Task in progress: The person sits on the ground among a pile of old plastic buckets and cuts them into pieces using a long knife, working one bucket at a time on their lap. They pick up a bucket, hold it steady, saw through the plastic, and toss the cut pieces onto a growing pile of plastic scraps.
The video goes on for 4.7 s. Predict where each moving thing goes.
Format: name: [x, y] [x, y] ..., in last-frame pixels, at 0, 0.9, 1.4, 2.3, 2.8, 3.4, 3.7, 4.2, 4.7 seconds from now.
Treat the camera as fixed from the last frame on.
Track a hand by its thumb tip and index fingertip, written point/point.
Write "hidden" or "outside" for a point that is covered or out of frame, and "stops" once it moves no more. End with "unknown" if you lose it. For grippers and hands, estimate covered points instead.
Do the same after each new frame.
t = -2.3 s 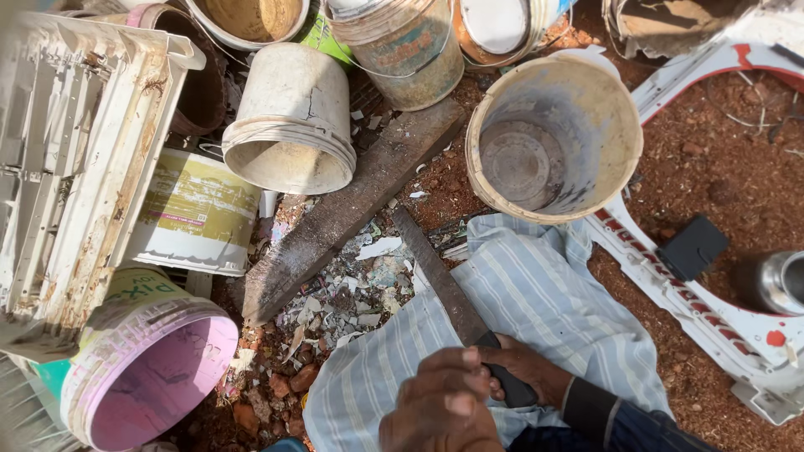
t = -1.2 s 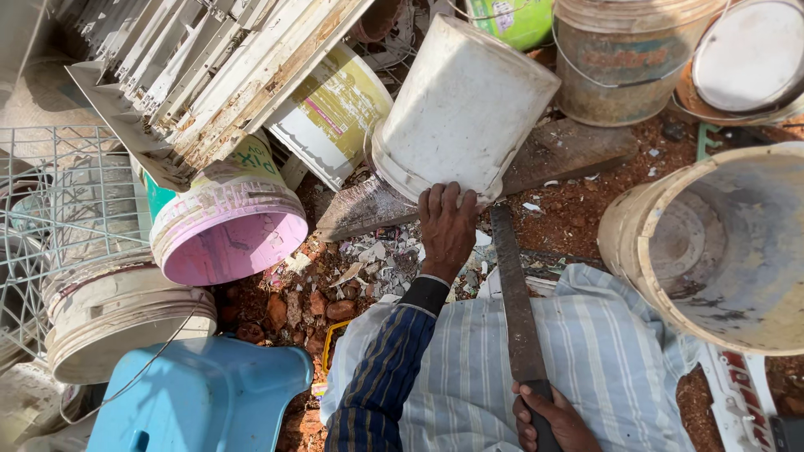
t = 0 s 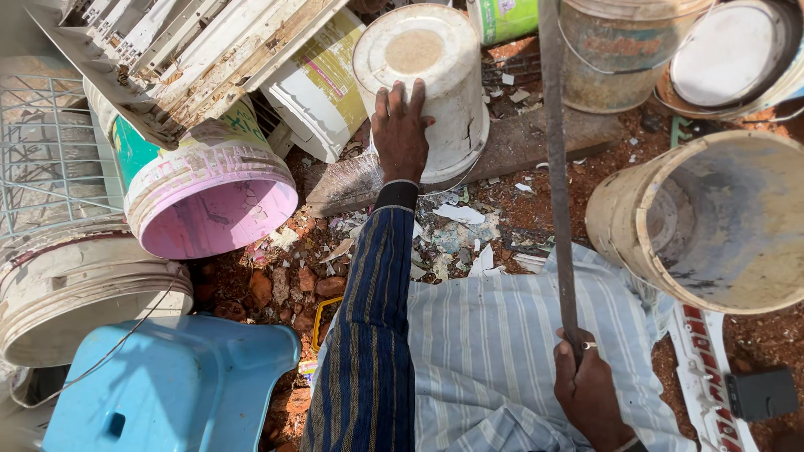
long knife with black handle: [559, 188] [615, 173] [672, 172] [561, 288] [531, 266] [520, 273] stops
white plastic bucket: [421, 90] [421, 87] [424, 86] [431, 89] [440, 111] [434, 172] [428, 158] [420, 153] [429, 164]
thin wire bucket handle: [455, 185] [455, 184] [456, 182] [395, 185] [357, 187] [386, 234] [400, 241] [422, 318] [486, 298]
left hand: [431, 117]/[419, 83] [430, 125]/[421, 90] [431, 126]/[424, 89] [433, 132]/[430, 94] [484, 152]/[492, 137] [383, 239]/[371, 229] [389, 223]/[381, 214] [393, 225]/[391, 214] [383, 234]/[377, 218]
right hand: [565, 344]/[567, 335] [571, 346]/[567, 339] [593, 343]/[581, 340] [553, 349]/[546, 369] [515, 303]/[537, 277] [448, 231]/[460, 156] [441, 211]/[456, 138] [438, 207]/[457, 133] [441, 210]/[454, 140]

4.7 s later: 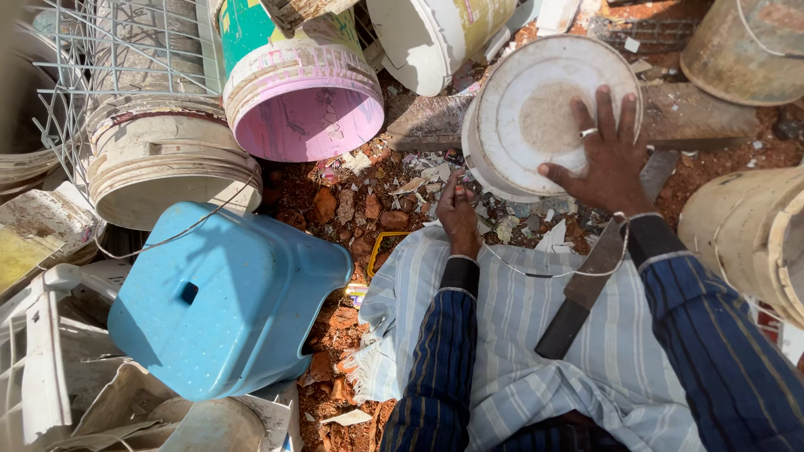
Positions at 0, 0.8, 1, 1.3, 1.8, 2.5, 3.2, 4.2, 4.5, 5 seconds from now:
long knife with black handle: [601, 261] [601, 261] [601, 261] [601, 261] [601, 261] [598, 261] outside outside [637, 218] [651, 234]
white plastic bucket: [553, 118] [582, 238] [582, 238] [582, 238] [566, 231] [576, 123] [541, 41] [551, 21] [561, 21] [567, 53]
thin wire bucket handle: [553, 275] [600, 294] [562, 345] [618, 336] hidden hidden hidden hidden hidden hidden
left hand: [460, 186]/[459, 168] [588, 325]/[595, 317] outside [642, 430]/outside [553, 195]/[567, 175] [544, 147]/[545, 104] [534, 93]/[536, 73] [544, 83]/[543, 72] [553, 78]/[557, 60] [542, 154]/[562, 140]
right hand: [542, 173]/[579, 100] [608, 286]/[592, 312] [566, 311]/[561, 338] [665, 339]/[630, 353] outside [536, 315]/[541, 311] [748, 321]/[759, 288] outside [604, 247]/[610, 264] [593, 333]/[586, 330]

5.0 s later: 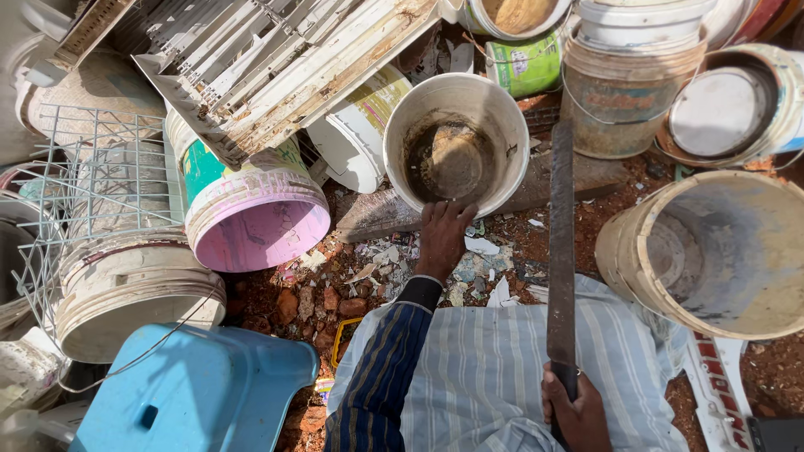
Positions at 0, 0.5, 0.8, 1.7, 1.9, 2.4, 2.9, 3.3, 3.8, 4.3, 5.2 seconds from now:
long knife with black handle: [562, 270] [580, 274] [589, 264] [576, 250] [561, 250] [557, 234] [533, 283] [545, 164] [522, 268] [535, 298] [579, 258]
white plastic bucket: [455, 146] [485, 177] [426, 144] [427, 157] [427, 159] [427, 147] [428, 147] [433, 145] [432, 146] [429, 143] [445, 185]
left hand: [462, 222]/[474, 208] [495, 259]/[502, 244] [444, 206]/[450, 193] [472, 181]/[459, 154] [410, 214]/[405, 192] [438, 188]/[422, 172] [444, 203]/[428, 179] [439, 200]/[425, 182] [441, 204]/[424, 168] [456, 185]/[439, 175] [382, 172]/[376, 174]
right hand: [548, 373]/[545, 372] [556, 375]/[551, 372] [553, 375]/[549, 369] [546, 372]/[545, 365] [549, 371]/[540, 369] [558, 361]/[557, 355] [543, 314]/[551, 315] [542, 308]/[545, 297] [529, 316]/[544, 325] [552, 405]/[560, 415] [567, 406]/[560, 398]

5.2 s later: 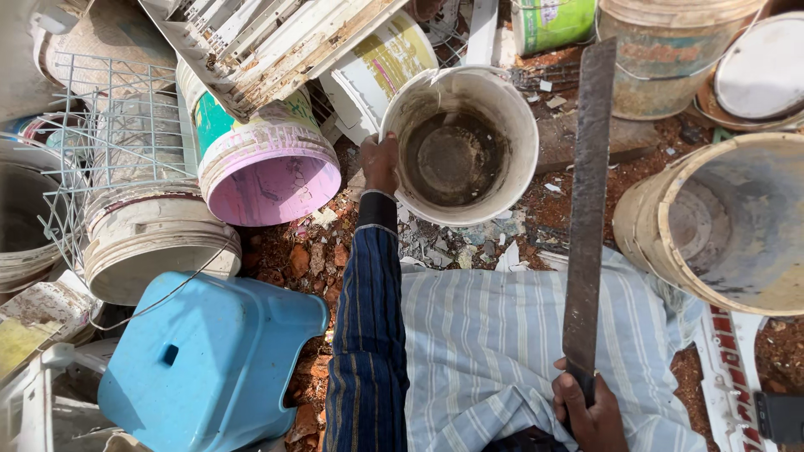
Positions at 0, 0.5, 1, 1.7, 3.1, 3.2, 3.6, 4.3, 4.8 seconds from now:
long knife with black handle: [587, 226] [755, 244] [523, 234] [601, 255] [643, 92] [606, 82] [544, 181] [563, 194] outside
white plastic bucket: [459, 146] [441, 108] [444, 109] [469, 122] [503, 123] [505, 100] [511, 86] [525, 84] [523, 86]
left hand: [392, 130]/[387, 133] [389, 117]/[374, 129] [397, 118]/[368, 127] [402, 139]/[387, 124] [422, 112]/[410, 98] [482, 155]/[476, 118] [496, 117]/[483, 100] [494, 139]/[503, 93] [489, 149]/[504, 99]
right hand: [566, 372]/[560, 365] [719, 293]/[667, 247] [521, 280]/[532, 303] [581, 377]/[582, 384] [545, 216]/[550, 209] [533, 190]/[540, 184] [536, 297]/[532, 305] [557, 304]/[559, 317] outside

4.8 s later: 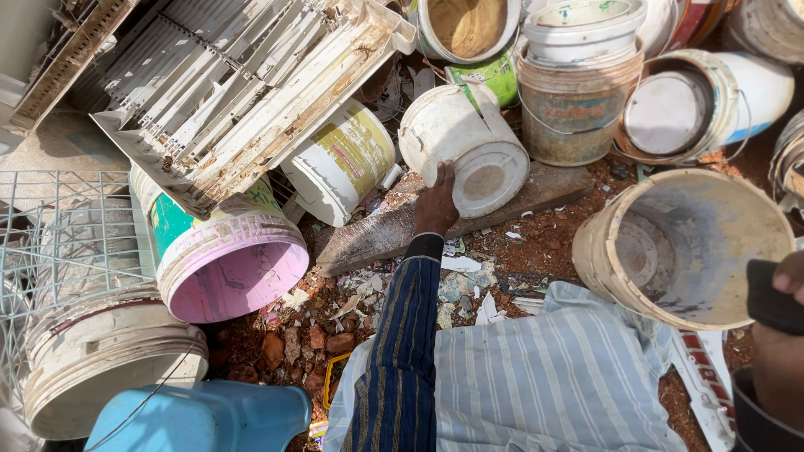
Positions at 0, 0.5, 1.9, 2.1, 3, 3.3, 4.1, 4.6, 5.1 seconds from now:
long knife with black handle: [773, 295] [535, 281] [696, 305] [535, 293] [702, 237] [536, 332] [554, 159] [576, 225] [605, 290]
white plastic bucket: [462, 148] [471, 149] [449, 172] [451, 172] [451, 175] [450, 174] [445, 167] [468, 155] [498, 175]
left hand: [444, 206]/[448, 161] [432, 197]/[433, 165] [468, 160]/[452, 145] [468, 160]/[451, 145] [460, 168]/[444, 152] [459, 166]/[443, 151] [453, 195]/[437, 171] [454, 203]/[444, 175] [463, 156]/[432, 122]
right hand: [743, 277]/[752, 273] [529, 327]/[538, 345] [600, 367]/[586, 353] [547, 371]/[546, 396] [603, 408]/[590, 399] [529, 406]/[531, 419] [603, 316]/[594, 314] [631, 311]/[650, 321] [641, 397]/[658, 396]

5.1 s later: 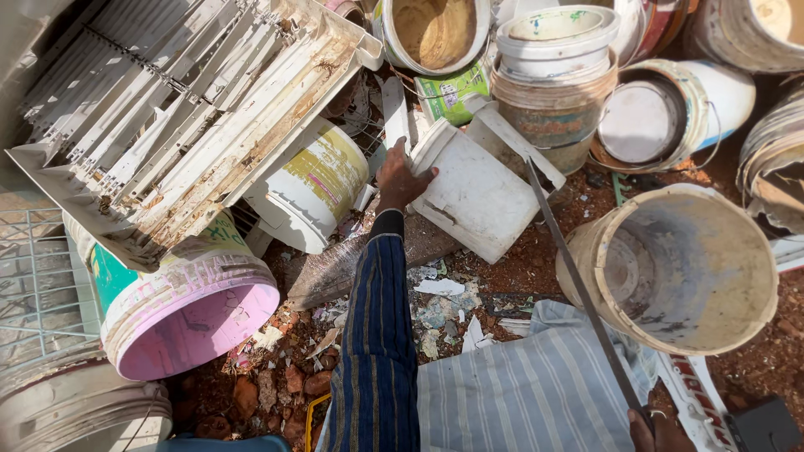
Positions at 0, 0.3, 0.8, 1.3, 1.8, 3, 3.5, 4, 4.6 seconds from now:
long knife with black handle: [587, 299] [560, 298] [586, 186] [493, 308] [493, 288] [446, 271] [592, 298] [438, 283] [430, 305]
white plastic bucket: [475, 188] [453, 184] [386, 183] [372, 211] [369, 257] [398, 268] [415, 247] [409, 249] [382, 236]
left hand: [438, 170]/[404, 136] [440, 152]/[423, 118] [386, 159]/[372, 123] [382, 231]/[368, 197] [423, 294]/[417, 276] [352, 314]/[332, 302] [392, 299]/[375, 292] [379, 307]/[373, 310] [365, 293]/[347, 286]
right hand: [629, 407]/[644, 405] [598, 400]/[604, 412] [554, 367]/[545, 361] [514, 362]/[509, 388] [525, 396]/[523, 407] [492, 351]/[509, 359] [568, 369]/[517, 317] [466, 330]/[479, 349] [485, 381]/[499, 396]

